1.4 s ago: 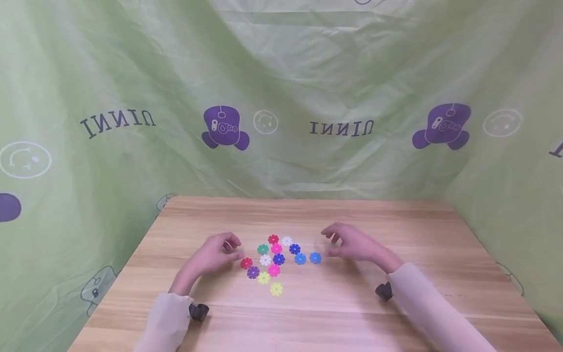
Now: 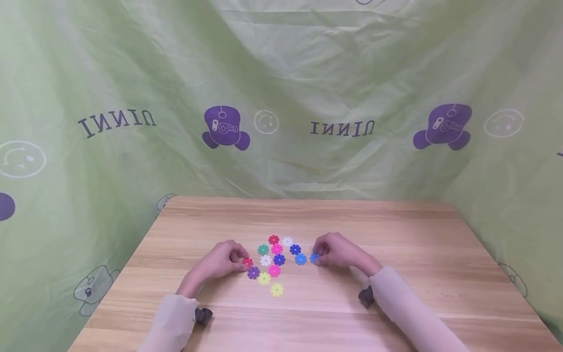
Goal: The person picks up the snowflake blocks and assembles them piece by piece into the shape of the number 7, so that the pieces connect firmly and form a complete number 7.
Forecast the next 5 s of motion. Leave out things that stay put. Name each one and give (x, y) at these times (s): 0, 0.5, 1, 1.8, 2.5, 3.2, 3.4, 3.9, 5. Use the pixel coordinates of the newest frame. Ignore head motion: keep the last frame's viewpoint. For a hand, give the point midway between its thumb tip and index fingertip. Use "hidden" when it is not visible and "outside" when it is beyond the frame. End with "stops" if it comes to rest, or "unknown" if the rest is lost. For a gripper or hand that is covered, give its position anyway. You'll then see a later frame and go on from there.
bright red snowflake block: (248, 263) (247, 264) (250, 258) (273, 247) (292, 244) (298, 244) (298, 244) (297, 242) (304, 237)
light blue snowflake block: (315, 258) (315, 259) (315, 259) (312, 247) (309, 244) (307, 244) (306, 244) (304, 241) (312, 237)
left hand: (246, 267) (245, 268) (248, 258) (271, 246) (289, 245) (297, 245) (297, 245) (296, 245) (275, 233)
right hand: (316, 261) (317, 263) (319, 260) (314, 250) (312, 248) (310, 249) (309, 248) (307, 246) (316, 240)

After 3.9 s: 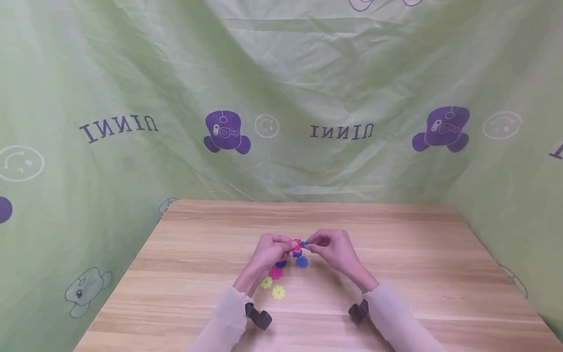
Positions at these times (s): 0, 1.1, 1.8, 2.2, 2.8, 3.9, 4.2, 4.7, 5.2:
bright red snowflake block: (297, 244) (305, 239) (308, 235) (308, 235) (308, 236) (307, 237) stops
light blue snowflake block: (304, 243) (313, 239) (318, 235) (318, 236) (317, 237) stops
dark red snowflake block: (275, 242) (275, 242) (276, 243) (276, 243) (276, 243) (287, 238) (292, 238) stops
left hand: (296, 247) (276, 235) (275, 239) (276, 242) (276, 245) (286, 241) (290, 241) stops
right hand: (307, 248) (316, 242) (320, 240) (320, 240) (319, 241) stops

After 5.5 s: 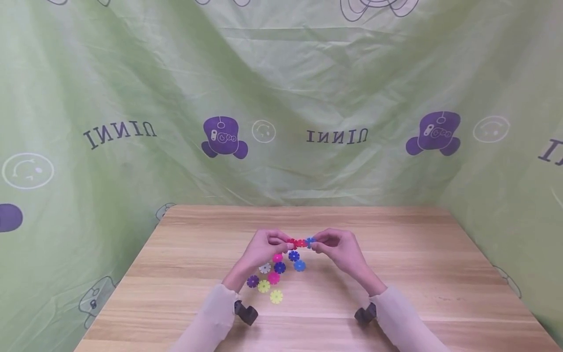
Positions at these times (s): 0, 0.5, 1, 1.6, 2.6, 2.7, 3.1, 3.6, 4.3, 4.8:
green snowflake block: (263, 256) (263, 256) (263, 256) (263, 256) (264, 256) (264, 256) (265, 254) (277, 245) (283, 244) (284, 245)
left hand: (292, 246) (296, 250) (293, 245) (268, 249) (264, 259) (263, 259) (262, 256) (274, 245) (281, 245) (281, 246)

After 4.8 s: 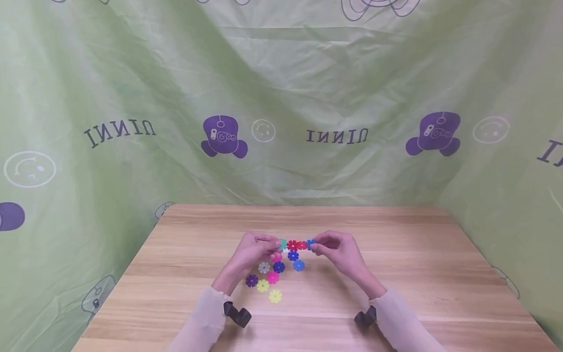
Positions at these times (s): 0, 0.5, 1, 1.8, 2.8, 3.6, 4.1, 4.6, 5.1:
bright red snowflake block: (302, 245) (302, 245) (299, 245) (300, 243) (310, 237) stops
dark red snowflake block: (293, 245) (292, 245) (291, 243) (292, 242) (301, 235) stops
green snowflake block: (283, 244) (284, 245) (283, 243) (284, 241) (292, 233) (292, 234) stops
white snowflake block: (286, 248) (286, 248) (286, 248) (286, 248) (286, 248) (286, 248) (285, 248) (284, 245) (279, 236)

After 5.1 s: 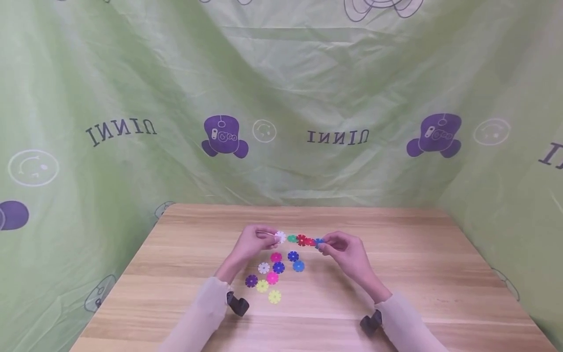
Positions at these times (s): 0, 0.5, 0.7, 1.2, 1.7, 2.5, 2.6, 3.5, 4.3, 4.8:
bright red snowflake block: (310, 242) (310, 242) (311, 243) (310, 246) (308, 248) (303, 259) (303, 258) (323, 242) stops
light blue snowflake block: (318, 242) (319, 243) (320, 243) (319, 245) (318, 249) (307, 268) (307, 267) (322, 251) stops
dark red snowflake block: (302, 240) (301, 241) (302, 242) (301, 245) (300, 246) (300, 251) (300, 249) (323, 234) stops
green snowflake block: (292, 239) (291, 240) (293, 242) (292, 246) (292, 244) (295, 244) (296, 244) (324, 225) stops
white snowflake block: (280, 237) (282, 238) (284, 240) (284, 243) (284, 241) (290, 236) (291, 235) (323, 217) stops
left hand: (277, 239) (280, 240) (282, 243) (283, 245) (281, 244) (289, 234) (289, 233) (296, 255) (296, 258) (300, 251)
right hand: (321, 246) (321, 246) (322, 246) (321, 248) (319, 252) (311, 270) (311, 269) (327, 253) stops

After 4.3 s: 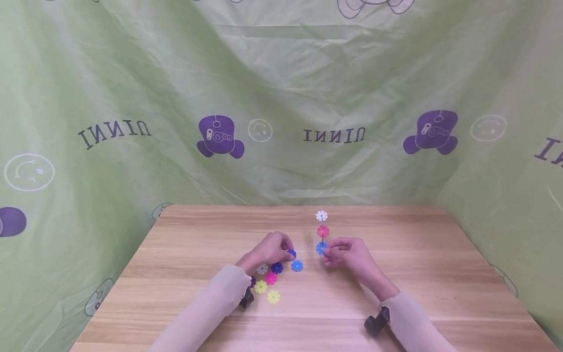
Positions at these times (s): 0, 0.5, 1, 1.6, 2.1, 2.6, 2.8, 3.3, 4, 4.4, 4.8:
bright red snowflake block: (323, 241) (321, 241) (315, 241) (310, 243) (309, 246) (309, 245) (308, 240) (317, 238) stops
light blue snowflake block: (322, 248) (320, 249) (315, 249) (310, 252) (309, 254) (309, 252) (309, 248) (317, 246) stops
dark red snowflake block: (323, 231) (321, 232) (315, 232) (310, 235) (309, 238) (308, 236) (308, 231) (316, 230) stops
green snowflake block: (322, 223) (320, 224) (314, 224) (309, 227) (308, 230) (308, 227) (307, 223) (315, 222) stops
white snowflake block: (321, 215) (319, 216) (313, 217) (307, 220) (306, 224) (306, 220) (305, 216) (313, 215) stops
dark blue snowflake block: (292, 253) (298, 250) (300, 247) (301, 251) (302, 253) (301, 252) (302, 248) (308, 246) stops
left hand: (294, 258) (297, 251) (298, 251) (300, 255) (300, 259) (300, 256) (301, 252) (300, 259) (301, 269) (300, 269) (301, 256)
right hand: (326, 251) (323, 252) (319, 252) (315, 254) (314, 257) (312, 255) (314, 251) (322, 246) stops

